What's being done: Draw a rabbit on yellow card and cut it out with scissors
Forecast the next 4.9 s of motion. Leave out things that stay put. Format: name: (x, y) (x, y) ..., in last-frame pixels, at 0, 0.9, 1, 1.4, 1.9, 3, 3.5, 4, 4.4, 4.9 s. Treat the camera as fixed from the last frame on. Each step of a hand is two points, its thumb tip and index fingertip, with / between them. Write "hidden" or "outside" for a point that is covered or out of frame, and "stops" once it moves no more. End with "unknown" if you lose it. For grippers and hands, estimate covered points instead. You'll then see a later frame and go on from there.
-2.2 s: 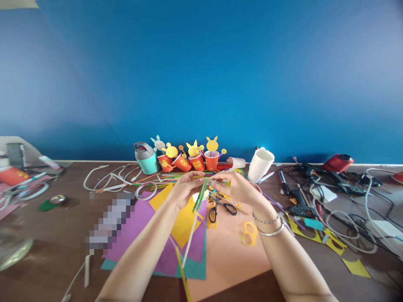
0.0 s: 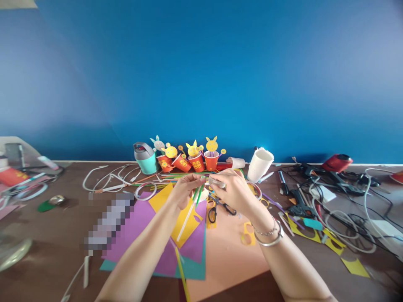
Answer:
white and green straw bundle: (195, 200) (191, 188) (191, 188) (190, 188) (191, 187) (197, 188) (198, 189) (198, 189) (190, 184) (192, 199)
black-handled scissors: (217, 206) (217, 206) (217, 206) (218, 205) (225, 202) (224, 197) (225, 197) (226, 196) (233, 190) (228, 196)
small roll of clear tape: (214, 182) (211, 192) (209, 194) (210, 192) (206, 194) (207, 199) (207, 200) (207, 200) (210, 196) (217, 205)
left hand: (208, 180)/(203, 183) (207, 186)/(207, 186) (208, 186)/(208, 186) (207, 183)/(208, 183) (205, 186)/(207, 186) (209, 189)/(213, 190) (210, 190)/(214, 192) (210, 190)/(214, 192) (203, 178)/(206, 175) (208, 178)/(203, 169)
right hand: (213, 183)/(215, 189) (219, 194)/(223, 202) (217, 208)/(226, 212) (225, 209)/(222, 205) (232, 206)/(233, 208) (230, 197)/(221, 195) (233, 199)/(223, 195) (234, 199)/(225, 196) (237, 193)/(231, 187) (232, 197)/(234, 194)

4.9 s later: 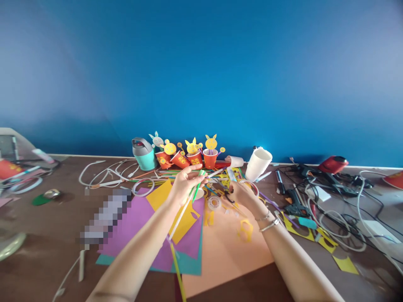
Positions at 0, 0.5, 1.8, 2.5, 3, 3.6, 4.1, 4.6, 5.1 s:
white and green straw bundle: (190, 196) (199, 203) (207, 197) (212, 193) (218, 197) (207, 191) (212, 202) (215, 200) (208, 193)
left hand: (206, 176)/(202, 167) (213, 182)/(207, 168) (219, 183)/(219, 187) (213, 185)/(216, 184) (210, 181)/(207, 171) (206, 177)/(205, 178) (205, 177)/(207, 183) (209, 180)/(210, 181) (203, 171)/(204, 173)
right hand: (230, 195)/(231, 192) (206, 177)/(206, 177) (207, 172)/(208, 175) (213, 170)/(216, 176) (216, 172)/(213, 174) (212, 169)/(209, 168) (209, 177)/(205, 179) (207, 178)/(211, 184) (208, 183)/(206, 174)

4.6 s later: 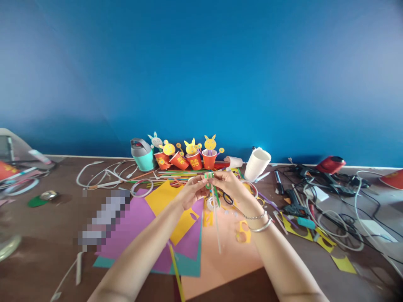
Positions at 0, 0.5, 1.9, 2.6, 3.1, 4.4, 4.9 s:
white and green straw bundle: (214, 200) (208, 193) (209, 198) (212, 200) (209, 201) (213, 192) (215, 198)
left hand: (208, 180)/(209, 181) (202, 172)/(203, 173) (212, 184)/(211, 184) (211, 186)/(207, 192) (208, 183)/(207, 185) (212, 185)/(212, 184) (214, 191)/(213, 191)
right hand: (206, 179)/(210, 185) (207, 183)/(205, 175) (208, 175)/(209, 178) (209, 183)/(213, 187) (211, 176)/(213, 180) (214, 173)/(215, 176) (212, 179)/(217, 184)

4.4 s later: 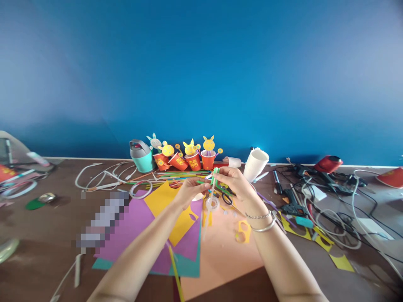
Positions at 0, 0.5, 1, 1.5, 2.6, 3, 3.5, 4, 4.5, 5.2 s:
white and green straw bundle: (212, 192) (214, 198) (213, 198) (229, 166) (222, 169) (220, 170) (210, 175) (218, 174) (216, 180) (216, 182)
small white paper cup: (198, 197) (198, 197) (198, 197) (196, 192) (202, 181) (202, 182) (203, 181) (205, 180) (205, 183) (205, 186)
left hand: (211, 185)/(211, 185) (213, 192)/(212, 191) (210, 187)/(209, 191) (188, 199)/(200, 176) (207, 193)/(200, 177) (207, 194)/(200, 177) (209, 193)/(202, 177) (212, 192)/(205, 173) (214, 193)/(205, 175) (216, 196)/(208, 176)
right hand: (212, 173)/(214, 177) (210, 180)/(216, 185) (212, 177)/(215, 182) (242, 154)/(244, 163) (230, 168)/(227, 167) (228, 169)/(225, 167) (214, 176)/(210, 175) (216, 174)/(214, 171) (213, 179)/(210, 180) (214, 181)/(207, 179)

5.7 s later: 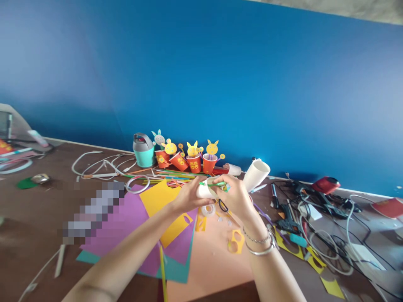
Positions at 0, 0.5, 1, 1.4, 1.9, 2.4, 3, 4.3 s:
white and green straw bundle: (215, 185) (212, 180) (211, 181) (209, 180) (207, 178) (207, 179) (207, 180) (204, 175)
small white paper cup: (205, 190) (203, 183) (204, 186) (203, 186) (201, 186) (200, 186) (200, 185) (203, 179)
left hand: (214, 202)/(208, 180) (209, 197)/(205, 178) (208, 200)/(205, 178) (207, 199)/(206, 179) (205, 200)/(204, 179) (204, 200)/(204, 179) (205, 198)/(204, 178) (208, 188)/(207, 177)
right hand: (214, 186)/(213, 185) (221, 185)/(218, 181) (222, 188)/(216, 189) (220, 189)/(216, 193) (212, 188)/(209, 189) (206, 186)/(206, 186) (211, 187)/(206, 188) (220, 175)/(215, 173)

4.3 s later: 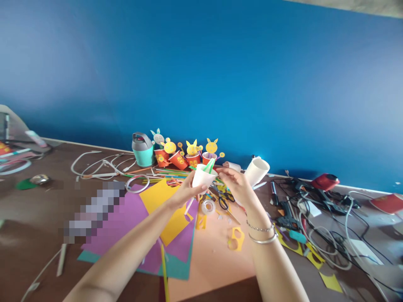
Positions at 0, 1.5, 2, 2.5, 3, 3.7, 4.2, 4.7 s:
white and green straw bundle: (204, 174) (211, 187) (208, 178) (201, 171) (206, 173) (213, 180) (211, 182) (195, 172)
small white paper cup: (203, 178) (211, 191) (208, 183) (201, 174) (201, 178) (208, 183) (209, 188) (194, 171)
left hand: (208, 186)/(207, 175) (200, 174)/(198, 176) (212, 190)/(209, 174) (203, 175)/(200, 168) (201, 181)/(203, 170) (215, 197)/(210, 180) (212, 191)/(215, 183) (191, 169)/(198, 165)
right hand: (219, 173)/(215, 171) (212, 184)/(212, 183) (210, 183)/(212, 177) (216, 178)/(213, 176) (217, 179)/(215, 180) (218, 173)/(217, 175) (217, 173)/(216, 176) (203, 185)/(206, 193)

